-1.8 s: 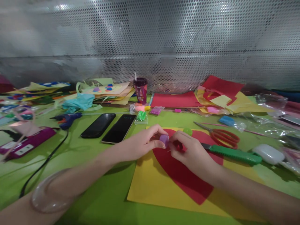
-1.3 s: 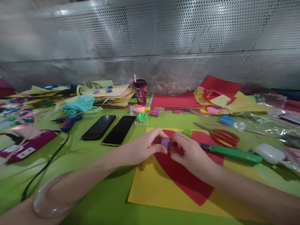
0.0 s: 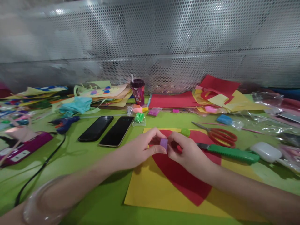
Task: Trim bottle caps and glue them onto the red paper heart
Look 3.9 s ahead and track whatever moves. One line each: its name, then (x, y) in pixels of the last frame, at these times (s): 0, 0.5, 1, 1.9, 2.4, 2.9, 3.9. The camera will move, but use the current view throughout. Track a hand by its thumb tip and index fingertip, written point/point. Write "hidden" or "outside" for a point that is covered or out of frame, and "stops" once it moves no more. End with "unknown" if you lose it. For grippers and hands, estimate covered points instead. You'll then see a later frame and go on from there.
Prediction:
purple bottle cap: (164, 144) (165, 143) (165, 142) (162, 137) (162, 133) (160, 132) (158, 131)
red-handled scissors: (217, 135) (217, 135) (217, 135) (217, 135) (218, 132) (204, 120) (189, 134)
left hand: (168, 146)/(166, 145) (167, 145)/(166, 144) (168, 144)/(168, 143) (164, 140)/(164, 136) (166, 138)/(163, 129) (166, 136)/(158, 130) (164, 135)/(157, 131)
right hand: (167, 147)/(171, 151) (168, 148)/(171, 153) (171, 147)/(174, 152) (196, 135)/(204, 140) (211, 134)/(226, 136) (205, 125)/(205, 121) (199, 135)/(196, 135)

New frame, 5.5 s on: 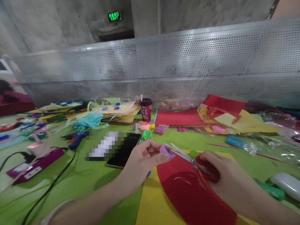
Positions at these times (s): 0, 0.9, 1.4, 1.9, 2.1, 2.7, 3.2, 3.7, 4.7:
red-handled scissors: (198, 166) (199, 168) (199, 167) (199, 167) (200, 164) (201, 166) (203, 179) (204, 177) (209, 171)
left hand: (171, 154)/(164, 151) (171, 156)/(166, 153) (167, 150)/(162, 150) (169, 154)/(163, 151) (171, 157)/(164, 152) (171, 156)/(164, 153) (166, 151)/(162, 150) (165, 149)/(162, 148) (163, 149)/(162, 148)

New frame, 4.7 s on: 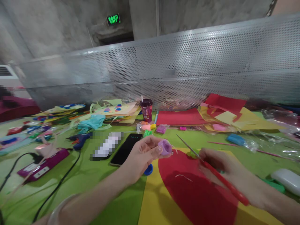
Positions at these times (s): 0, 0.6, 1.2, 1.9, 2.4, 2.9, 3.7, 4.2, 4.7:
purple bottle cap: (165, 148) (169, 150) (171, 155) (170, 155) (169, 153) stops
red-handled scissors: (209, 167) (201, 156) (200, 161) (200, 166) (202, 168) (203, 169) (200, 163) (205, 172) hidden
left hand: (163, 147)/(163, 146) (171, 155)/(169, 145) (173, 159)/(169, 152) (171, 159)/(170, 151) (169, 154)/(172, 149) (170, 153)/(169, 149) (171, 155)/(169, 150) (167, 150)/(167, 147) (170, 153)/(167, 149)
right hand: (194, 167)/(202, 170) (207, 160)/(202, 153) (212, 164)/(208, 167) (208, 167)/(208, 175) unknown

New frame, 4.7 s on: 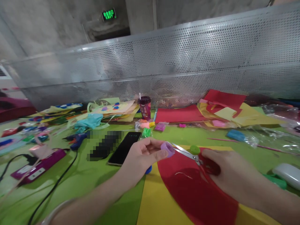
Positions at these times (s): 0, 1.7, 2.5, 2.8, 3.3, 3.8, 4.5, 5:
purple bottle cap: (167, 149) (167, 150) (168, 150) (167, 147) (170, 151) (171, 151) (185, 176) (184, 175)
red-handled scissors: hidden (201, 162) (209, 167) (203, 153) (208, 153) (201, 171) hidden hidden
left hand: (169, 151)/(166, 146) (170, 151)/(167, 147) (167, 148)/(168, 145) (165, 147)/(168, 142) (168, 152)/(170, 142) (169, 152)/(169, 145) (190, 186)/(183, 170) (190, 185)/(183, 172)

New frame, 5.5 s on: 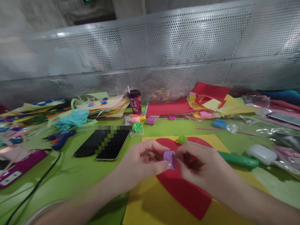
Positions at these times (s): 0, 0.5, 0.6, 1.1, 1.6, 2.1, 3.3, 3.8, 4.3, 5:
purple bottle cap: (169, 159) (169, 163) (170, 163) (168, 167) (167, 169) (166, 169) (166, 173) (165, 172) (167, 172) (163, 152)
left hand: (172, 165)/(168, 156) (172, 167)/(170, 159) (171, 166)/(170, 160) (168, 166)/(168, 163) (170, 166)/(168, 166) (169, 165)/(169, 165) (169, 163)/(168, 171) (169, 162)/(168, 170) (169, 166)/(171, 168) (163, 157)/(164, 146)
right hand: (181, 159)/(177, 164) (181, 162)/(176, 168) (181, 162)/(176, 168) (182, 168)/(178, 173) (184, 173)/(179, 178) (181, 168)/(177, 174) (184, 168)/(182, 179) (180, 169)/(178, 172) (180, 166)/(180, 171) (183, 169)/(182, 169)

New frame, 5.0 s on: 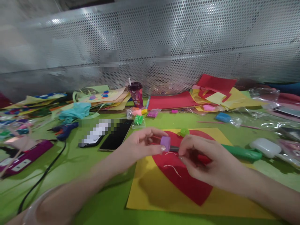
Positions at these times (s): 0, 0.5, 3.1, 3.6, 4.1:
purple bottle cap: (165, 144) (158, 136) (155, 133) stops
red-handled scissors: (197, 155) (197, 155) (215, 121) (210, 128) (210, 128)
left hand: (166, 148)/(167, 138) (161, 139)/(161, 131) (155, 143)/(165, 138) (153, 144)/(163, 141) (154, 143)/(164, 141)
right hand: (186, 160)/(185, 160) (174, 162)/(171, 172) (213, 126)/(208, 118) outside outside/(158, 212)

